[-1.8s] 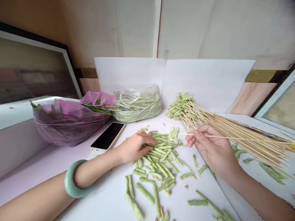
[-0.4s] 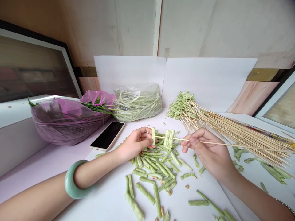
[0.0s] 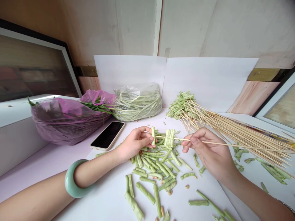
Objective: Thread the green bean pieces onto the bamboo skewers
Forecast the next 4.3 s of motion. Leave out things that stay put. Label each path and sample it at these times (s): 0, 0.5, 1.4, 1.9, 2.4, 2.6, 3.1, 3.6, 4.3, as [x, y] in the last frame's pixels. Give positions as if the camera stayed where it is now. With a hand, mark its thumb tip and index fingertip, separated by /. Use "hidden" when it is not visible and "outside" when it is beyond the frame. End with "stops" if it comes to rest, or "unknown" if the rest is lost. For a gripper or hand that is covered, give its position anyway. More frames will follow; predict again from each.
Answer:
bamboo skewer with green bean pieces: [207, 142] [207, 142] [205, 146] [201, 149] [212, 135] [214, 134] [213, 135] [213, 135] [208, 139]
green bean piece: [153, 136] [153, 136] [155, 140] [156, 145] [168, 135] hidden hidden hidden [166, 137]
green bean piece: hidden hidden hidden hidden hidden hidden hidden [139, 162] [151, 135]
left hand: [158, 139]/[153, 136] [158, 139]/[153, 135] [159, 144]/[154, 141] [160, 150]/[155, 146] [154, 134]/[153, 138] [149, 147]/[150, 147] [141, 158]/[144, 163] [138, 160]/[142, 165] [154, 135]/[154, 135]
right hand: [192, 137]/[191, 141] [192, 138]/[192, 142] [187, 143]/[190, 148] [182, 146]/[186, 152] [196, 132]/[196, 135] [198, 130]/[198, 134] [195, 132]/[194, 137] [194, 132]/[194, 137] [194, 135]/[191, 138]

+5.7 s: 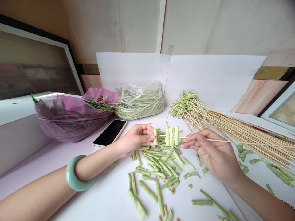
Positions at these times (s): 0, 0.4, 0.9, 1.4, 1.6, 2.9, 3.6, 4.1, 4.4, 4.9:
bamboo skewer with green bean pieces: [211, 140] [211, 140] [210, 144] [207, 147] [207, 144] [206, 137] [213, 134] [213, 134] [213, 135] [209, 140]
green bean piece: [167, 136] [167, 136] [165, 139] [161, 144] [162, 144] [166, 138] [172, 130] [171, 131] [172, 131] [166, 137]
green bean piece: [155, 136] [155, 136] [155, 138] [158, 144] [158, 144] [162, 139] [168, 130] [168, 131] [168, 131] [163, 137]
left hand: [158, 138]/[155, 137] [158, 138]/[155, 137] [159, 141]/[155, 138] [164, 146]/[157, 142] [164, 148]/[157, 143] [153, 134]/[153, 136] [148, 164]/[151, 166] [146, 159]/[151, 164] [153, 139]/[155, 136] [157, 138]/[154, 133]
right hand: [198, 137]/[193, 139] [198, 137]/[193, 139] [193, 141]/[188, 142] [188, 144]/[185, 148] [189, 142]/[185, 145] [192, 134]/[190, 139] [199, 130]/[196, 132] [199, 131]/[196, 133] [199, 130]/[196, 133] [195, 137]/[192, 140]

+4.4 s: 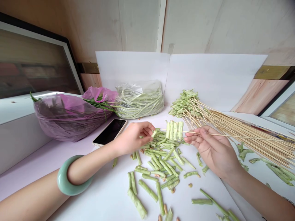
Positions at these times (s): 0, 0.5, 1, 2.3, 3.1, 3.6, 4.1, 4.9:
bamboo skewer with green bean pieces: [213, 134] [209, 140] [209, 141] [207, 144] [192, 140] [164, 131] [158, 139] [162, 139]
green bean piece: [172, 130] [166, 137] [167, 136] [162, 142] [158, 137] hidden hidden hidden
green bean piece: [168, 130] [163, 137] [163, 136] [159, 142] [154, 137] hidden hidden hidden
green bean piece: [154, 133] [155, 133] [155, 133] [156, 141] [151, 135] hidden hidden hidden
left hand: [153, 139]/[155, 135] [156, 137]/[154, 132] [156, 138]/[155, 132] [162, 145]/[156, 138] [161, 139]/[161, 138] [133, 111]/[137, 115] [135, 116]/[139, 119] [132, 113]/[141, 117]
right hand: [199, 129]/[196, 132] [195, 136]/[192, 139] [196, 136]/[192, 140] [188, 141]/[185, 144] [188, 135]/[182, 136] [184, 141]/[181, 136] [175, 155]/[170, 158] [176, 151]/[172, 155]

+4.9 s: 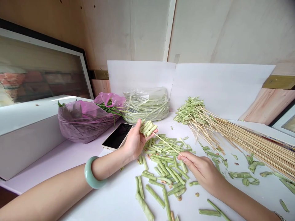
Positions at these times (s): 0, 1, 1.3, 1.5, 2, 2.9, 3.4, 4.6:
bamboo skewer with green bean pieces: [169, 145] [175, 138] [181, 133] [190, 145] [227, 141] [230, 142] [219, 143] [213, 144]
left hand: [141, 119]/[149, 123] [151, 123]/[154, 129] [153, 123]/[156, 129] [166, 138]/[167, 145] [175, 173]/[183, 153] [173, 196]/[183, 171] [168, 148]/[162, 146] [169, 150]/[162, 144]
right hand: [183, 158]/[178, 162] [192, 146]/[189, 144] [206, 137]/[200, 132] [204, 143]/[191, 138] [225, 128]/[222, 143] [212, 136]/[209, 151] [217, 135]/[208, 145] [207, 139]/[202, 145]

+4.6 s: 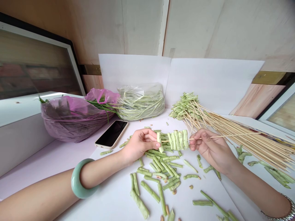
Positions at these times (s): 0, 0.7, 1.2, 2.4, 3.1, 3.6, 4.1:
bamboo skewer with green bean pieces: [207, 138] [206, 141] [205, 142] [203, 143] [197, 144] [183, 131] [175, 130]
green bean piece: [159, 142] [159, 142] [158, 142] [159, 144] [160, 144] [148, 134] [144, 130]
left hand: [164, 145]/[157, 140] [164, 146]/[156, 140] [164, 146]/[155, 141] [164, 149]/[156, 143] [166, 150]/[162, 139] [158, 135]/[157, 139] [155, 129]/[155, 131]
right hand: [201, 133]/[197, 139] [196, 137]/[194, 143] [195, 139]/[192, 144] [194, 140]/[192, 146] [192, 139]/[189, 145] [205, 127]/[205, 127] [212, 130]/[208, 130]

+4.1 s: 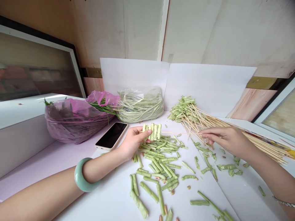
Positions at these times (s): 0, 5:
left hand: [154, 131]/[154, 133] [152, 163]/[163, 164]
right hand: [208, 132]/[204, 132] [246, 122]/[234, 123]

